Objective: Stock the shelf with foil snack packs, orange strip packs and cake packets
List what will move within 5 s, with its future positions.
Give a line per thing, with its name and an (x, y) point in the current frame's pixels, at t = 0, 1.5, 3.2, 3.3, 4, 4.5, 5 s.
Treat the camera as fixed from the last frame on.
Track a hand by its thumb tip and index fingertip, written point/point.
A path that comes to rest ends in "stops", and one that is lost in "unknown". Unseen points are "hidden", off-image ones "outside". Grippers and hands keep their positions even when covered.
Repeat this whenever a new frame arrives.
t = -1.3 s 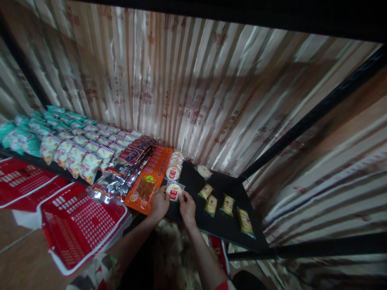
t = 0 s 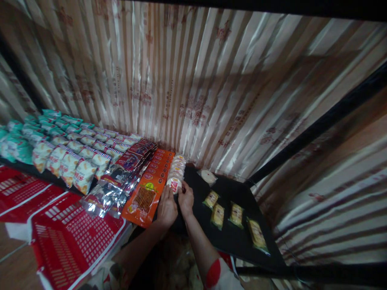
round white cake packet with red label: hidden hidden hidden hidden (180, 272) (184, 284) (186, 278)
left hand: (171, 202)/(173, 189) (179, 232)/(182, 220) (172, 262)/(176, 250) (172, 261)/(174, 249) (176, 260)/(181, 254) (189, 267)/(185, 262) (181, 264)/(176, 260)
right hand: (181, 188)/(182, 182) (183, 220)/(178, 212) (176, 256)/(170, 254) (178, 257)/(171, 255) (186, 263)/(180, 255) (192, 274)/(189, 260) (200, 274)/(197, 256)

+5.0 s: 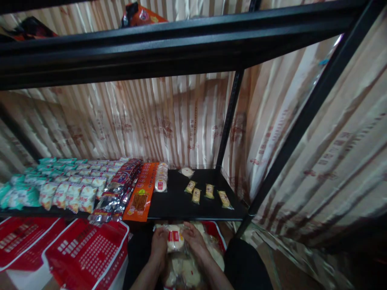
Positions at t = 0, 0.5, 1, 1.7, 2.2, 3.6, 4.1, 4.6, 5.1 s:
round white cake packet with red label: (175, 238) (176, 231) (176, 229) (166, 215) (165, 205) (161, 190) stops
left hand: (169, 229)/(168, 230) (167, 230)/(164, 229) (170, 231)/(171, 227) (161, 220)/(161, 219) (157, 211)/(159, 206) (159, 202)/(159, 193) (159, 201)/(159, 193) (159, 205)/(161, 195) (170, 225)/(173, 217)
right hand: (181, 229)/(183, 224) (184, 228)/(185, 226) (178, 218)/(179, 211) (167, 213)/(169, 212) (167, 204)/(169, 203) (164, 188)/(165, 186) (165, 189)/(166, 185) (166, 192)/(169, 188) (172, 213)/(168, 211)

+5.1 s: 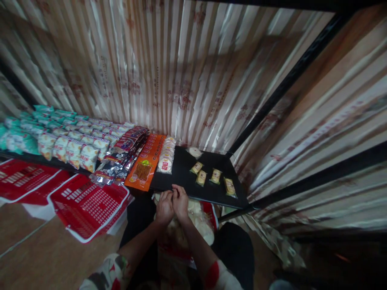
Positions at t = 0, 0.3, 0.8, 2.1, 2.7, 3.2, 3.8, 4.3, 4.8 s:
round white cake packet with red label: hidden hidden hidden (176, 210) (175, 211) (174, 199) (169, 186) (168, 177) (166, 173)
left hand: (172, 200)/(176, 194) (173, 212)/(177, 206) (176, 211)/(176, 201) (170, 209)/(174, 204) (171, 202)/(173, 200) (169, 198)/(169, 196) (162, 185)/(164, 183) (161, 178)/(162, 173) (161, 179)/(161, 171)
right hand: (177, 191)/(172, 187) (181, 207)/(177, 202) (185, 209)/(185, 201) (184, 206)/(178, 201) (181, 206)/(179, 205) (179, 196)/(179, 194) (175, 186)/(174, 184) (173, 177)/(172, 176) (172, 173)/(171, 173)

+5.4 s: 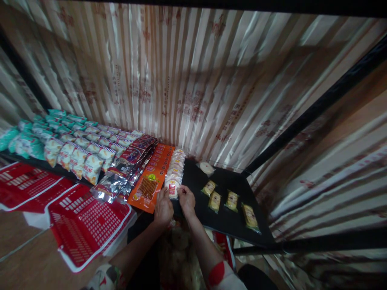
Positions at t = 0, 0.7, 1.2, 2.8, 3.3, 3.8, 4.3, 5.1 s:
round white cake packet with red label: hidden hidden hidden (172, 246) (177, 240) (174, 247) (176, 252) (177, 226)
left hand: (167, 201)/(169, 189) (167, 199)/(169, 189) (170, 211)/(176, 201) (170, 248)/(172, 239) (175, 238)/(176, 231) (175, 236)/(176, 235) (179, 245)/(178, 245) (174, 229)/(171, 224)
right hand: (180, 188)/(179, 188) (178, 189)/(178, 184) (182, 198)/(182, 193) unknown

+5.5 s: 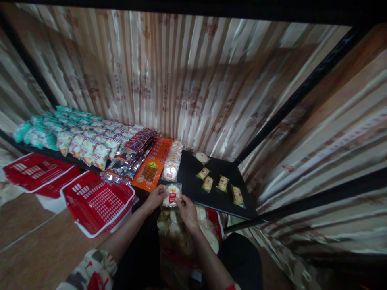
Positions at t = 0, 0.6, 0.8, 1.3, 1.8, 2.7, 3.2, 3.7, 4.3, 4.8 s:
round white cake packet with red label: (172, 196) (170, 182) (170, 180) (170, 178) stops
left hand: (170, 193)/(168, 191) (165, 179)/(166, 176) (164, 179)/(164, 175) (164, 182)/(167, 176) (167, 186)/(168, 178) (168, 185)/(170, 174) (168, 183)/(168, 173) (168, 183)/(171, 173) stops
right hand: (177, 198)/(176, 199) (174, 184)/(174, 187) (173, 182)/(173, 185) (173, 180)/(174, 181) (173, 180)/(176, 176) (183, 172)/(184, 170) (180, 167)/(180, 165) (184, 158)/(182, 157) (187, 154)/(184, 153) unknown

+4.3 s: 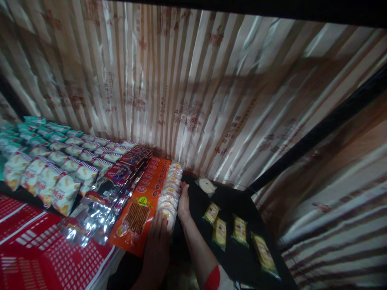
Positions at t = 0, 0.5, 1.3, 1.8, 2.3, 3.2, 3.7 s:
left hand: (162, 235)/(167, 219) (162, 235)/(168, 220) (163, 236)/(168, 219) outside/(184, 277) outside/(175, 287) outside outside

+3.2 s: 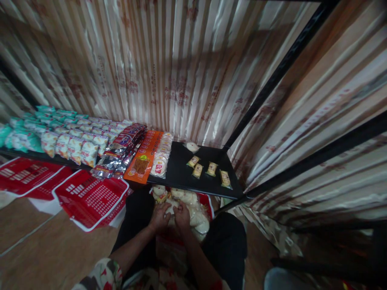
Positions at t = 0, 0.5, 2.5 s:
round white cake packet with red label: (172, 208) (173, 207) (186, 149)
left hand: (168, 214)/(172, 206) (170, 211)/(175, 202) (181, 147)/(181, 145)
right hand: (175, 206)/(177, 202) (179, 200)/(178, 200) (188, 148)/(188, 149)

